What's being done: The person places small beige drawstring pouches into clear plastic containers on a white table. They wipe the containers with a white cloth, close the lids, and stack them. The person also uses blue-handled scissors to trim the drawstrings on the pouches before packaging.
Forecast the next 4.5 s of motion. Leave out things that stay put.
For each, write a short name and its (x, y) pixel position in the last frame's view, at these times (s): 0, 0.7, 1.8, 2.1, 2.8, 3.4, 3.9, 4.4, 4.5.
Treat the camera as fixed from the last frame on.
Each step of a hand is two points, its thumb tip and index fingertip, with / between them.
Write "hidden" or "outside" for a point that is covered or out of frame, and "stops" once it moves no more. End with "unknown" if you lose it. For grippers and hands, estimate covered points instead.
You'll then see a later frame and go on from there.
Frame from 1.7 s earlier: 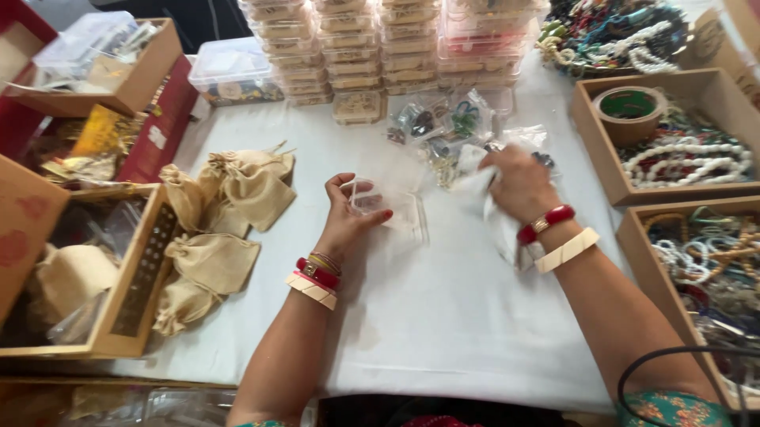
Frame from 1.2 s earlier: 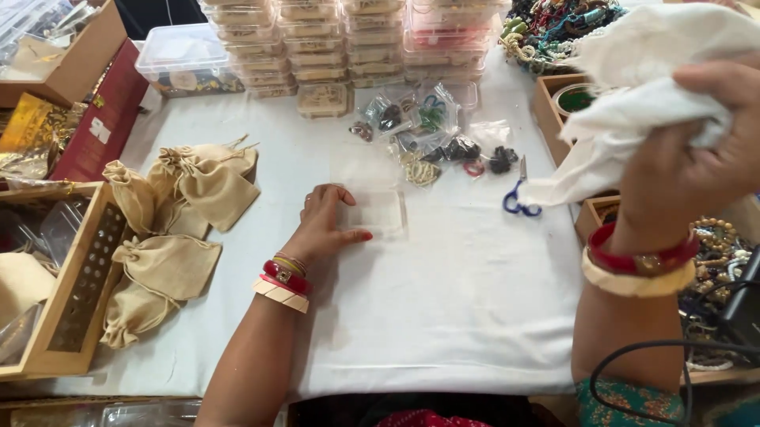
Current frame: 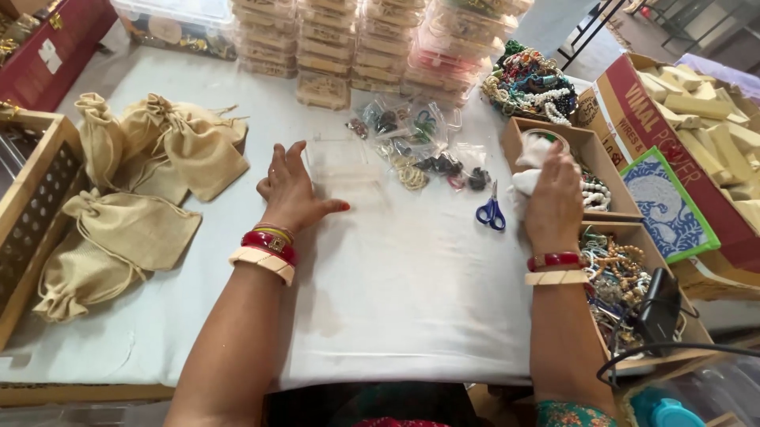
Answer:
white wiping cloth: (531, 172) (540, 195) (527, 207) stops
clear hinged plastic container: (350, 196) (364, 191) (381, 213) (382, 212) (395, 229) (410, 238) stops
beige drawstring pouch: (204, 158) (204, 158) (204, 158) (193, 140) (326, 171) (406, 228) stops
left hand: (348, 205)/(301, 141) (342, 212)/(336, 198) (280, 141)/(250, 128) (178, 154)/(117, 141) (304, 175)/(299, 159) (373, 236)/(380, 227) (390, 237)/(376, 223) (379, 218)/(372, 222) (382, 215)/(373, 219)
right hand: (520, 188)/(557, 147) (503, 207)/(509, 205) (391, 233)/(383, 216) (388, 237)/(383, 219) (391, 244)/(393, 244) (396, 237)/(403, 209) (401, 238)/(410, 224) (424, 223)/(419, 226) (425, 220)/(419, 229)

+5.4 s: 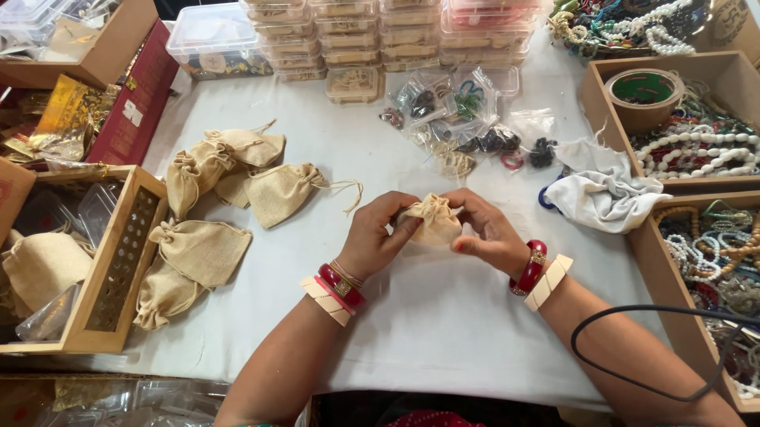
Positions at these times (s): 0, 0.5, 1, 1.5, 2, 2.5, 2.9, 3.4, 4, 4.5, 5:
beige drawstring pouch: (435, 223) (434, 239) (432, 238) (431, 237) (436, 240) (433, 244) (436, 239) (438, 238) (431, 238) stops
left hand: (417, 221)/(417, 205) (410, 228)/(420, 215) (413, 233)/(423, 199) (406, 232)/(420, 216) (421, 249)/(420, 231) (416, 240)/(418, 236) (434, 257)/(412, 238) (432, 260)/(415, 233) (412, 284)/(374, 261) (388, 247)/(382, 245) (396, 211)/(393, 208)
right hand: (448, 242)/(435, 204) (459, 228)/(443, 222) (453, 238)/(436, 203) (460, 231)/(438, 214) (474, 237)/(448, 231) (452, 250)/(442, 238) (457, 243)/(443, 226) (462, 226)/(468, 215) (458, 223)/(455, 217) (444, 244)/(442, 239) (444, 249)/(440, 243)

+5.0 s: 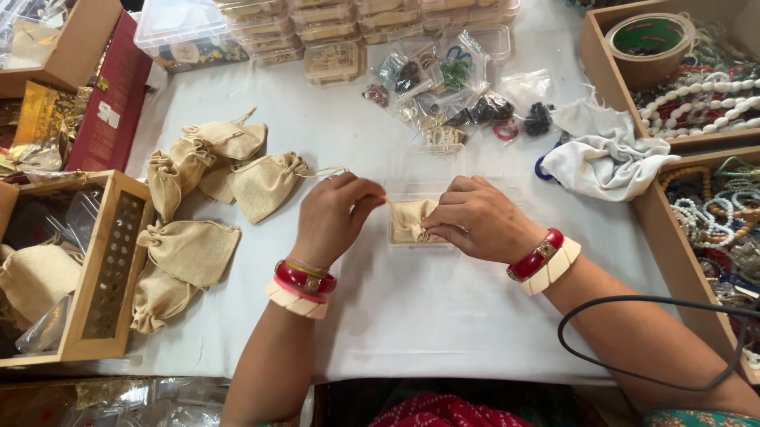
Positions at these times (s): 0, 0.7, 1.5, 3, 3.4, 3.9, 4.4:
clear hinged plastic container: (425, 219) (425, 219) (425, 219) (417, 215) (338, 91) (260, 75) (254, 76)
beige drawstring pouch: (417, 221) (424, 219) (429, 223) (415, 216) (333, 92) (256, 75) (251, 76)
left hand: (381, 196)/(377, 193) (418, 220)/(422, 206) (394, 229)/(392, 166) (393, 217)/(381, 195) (335, 163)/(318, 148) (336, 170)/(326, 158) (332, 166)/(326, 151)
right hand: (434, 232)/(429, 226) (432, 236)/(432, 231) (463, 192)/(453, 197) (452, 244)/(450, 228) (367, 125)/(362, 96) (288, 79)/(268, 71) (275, 78)/(275, 53)

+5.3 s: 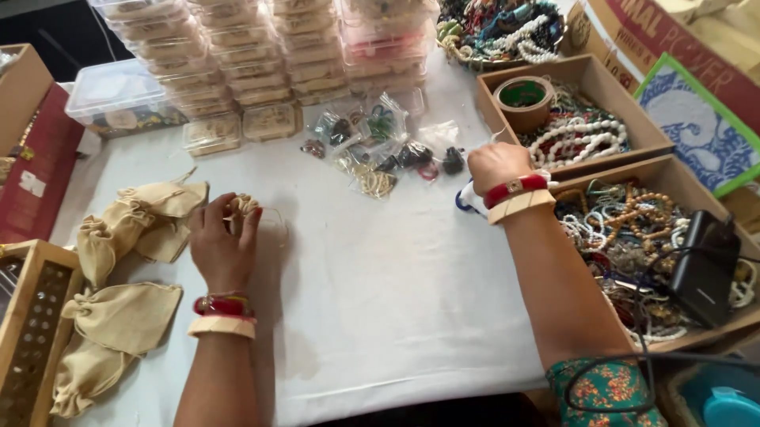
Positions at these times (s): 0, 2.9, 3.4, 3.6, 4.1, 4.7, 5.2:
white wiping cloth: (477, 193) hidden (373, 211) (440, 198) (462, 202) (440, 185) (451, 214)
beige drawstring pouch: (233, 213) (166, 258) stops
clear hinged plastic container: hidden hidden outside (200, 291) (117, 230) (355, 233) (340, 243)
clear hinged plastic container: hidden hidden outside (164, 298) (248, 256) (176, 283) (176, 283)
left hand: (257, 211)/(232, 199) outside outside (210, 347)/(190, 289) (230, 262)/(154, 251) (316, 250)/(331, 247) (289, 215)/(266, 201)

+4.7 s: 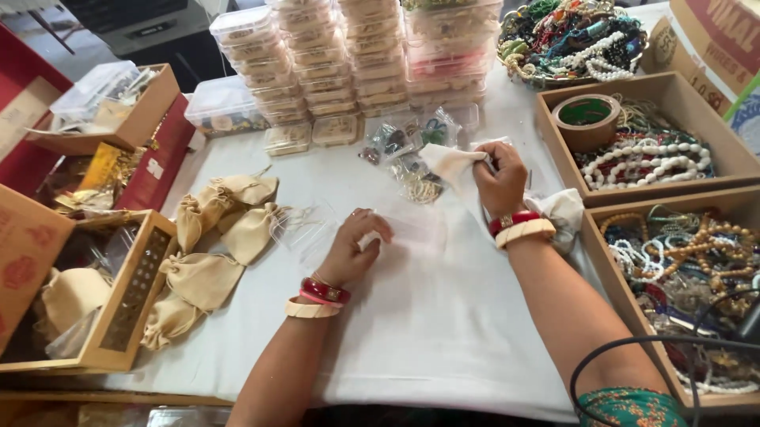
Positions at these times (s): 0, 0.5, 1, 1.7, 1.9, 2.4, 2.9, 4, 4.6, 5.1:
white wiping cloth: (499, 196) (507, 224) (505, 220) (512, 224) (513, 225) (515, 223) (518, 222) (513, 224) (534, 219) (519, 227)
clear hinged plastic container: (410, 231) (395, 238) (395, 228) (400, 227) (401, 227) (405, 226) (401, 223) (411, 240) (423, 238) (389, 216)
left hand: (372, 242)/(386, 240) (353, 208)/(335, 194) (417, 264)/(368, 194) (412, 268)/(378, 190) (413, 268)/(378, 191) (412, 266)/(383, 192) (410, 266)/(381, 191) (419, 275)/(383, 192) (435, 282)/(418, 212) (371, 212)/(378, 188)
right hand: (475, 164)/(473, 155) (395, 241)/(398, 235) (404, 244)/(395, 236) (407, 242)/(401, 215) (416, 253)/(417, 245) (410, 249)/(399, 234) (411, 245)/(409, 237) (400, 214)/(392, 186) (450, 175)/(452, 171) (404, 209)/(402, 203)

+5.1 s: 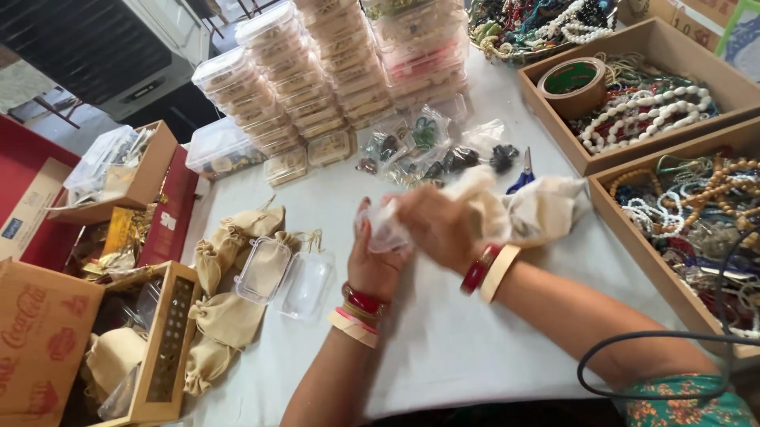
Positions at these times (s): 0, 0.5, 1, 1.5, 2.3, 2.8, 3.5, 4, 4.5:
white wiping cloth: (517, 208) (501, 212) (499, 206) (500, 215) (498, 213) (485, 175) (482, 223) (504, 213) (511, 181)
clear hinged plastic container: (386, 225) (391, 239) (392, 237) (397, 244) (396, 239) (385, 242) (382, 251) (380, 240) (395, 246)
left hand: (366, 226)/(369, 200) (357, 237)/(375, 219) (382, 258)/(380, 216) (413, 273)/(366, 210) (382, 242)/(384, 224) (355, 225)/(366, 226) (339, 221)/(360, 232) (339, 217)/(357, 230) (360, 227)/(368, 222)
right hand: (396, 217)/(393, 211) (394, 193)/(393, 199) (438, 160)/(436, 178) (398, 233)/(391, 225) (424, 201)/(422, 203) (504, 131)/(498, 133) (385, 307)/(379, 289) (412, 252)/(421, 242) (526, 145)/(537, 145)

